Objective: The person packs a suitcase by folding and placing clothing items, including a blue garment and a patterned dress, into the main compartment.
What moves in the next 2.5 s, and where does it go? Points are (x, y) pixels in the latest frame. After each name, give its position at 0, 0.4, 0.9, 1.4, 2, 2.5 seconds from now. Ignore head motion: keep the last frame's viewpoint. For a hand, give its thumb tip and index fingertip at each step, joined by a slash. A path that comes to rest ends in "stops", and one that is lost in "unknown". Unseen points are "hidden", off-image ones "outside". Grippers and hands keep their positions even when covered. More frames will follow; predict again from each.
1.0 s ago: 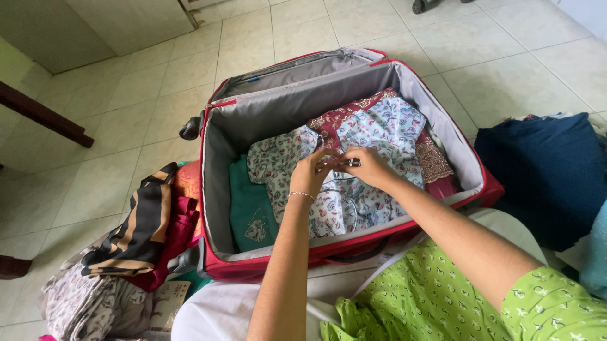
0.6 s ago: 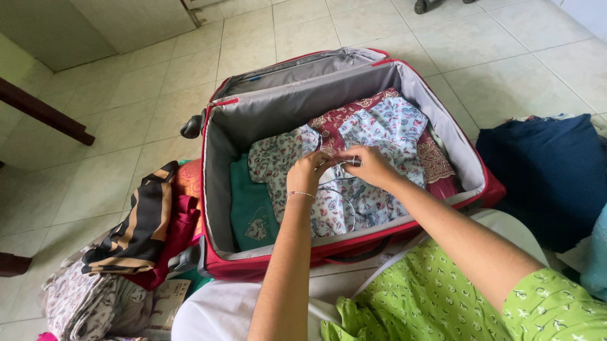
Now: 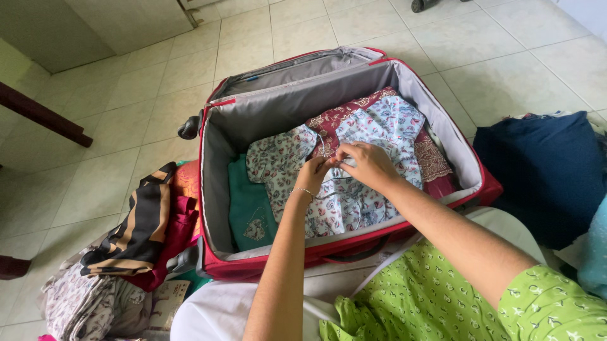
left hand: (333, 161)/(330, 166) (333, 162)/(327, 162) (332, 166)/(330, 165) (300, 155)/(303, 162) (300, 156)/(299, 164) (290, 156)/(291, 164)
right hand: (337, 164)/(341, 157) (340, 158)/(338, 155) (340, 166)/(340, 162) (336, 156)/(345, 163) (355, 135)/(367, 152) (370, 134)/(361, 130)

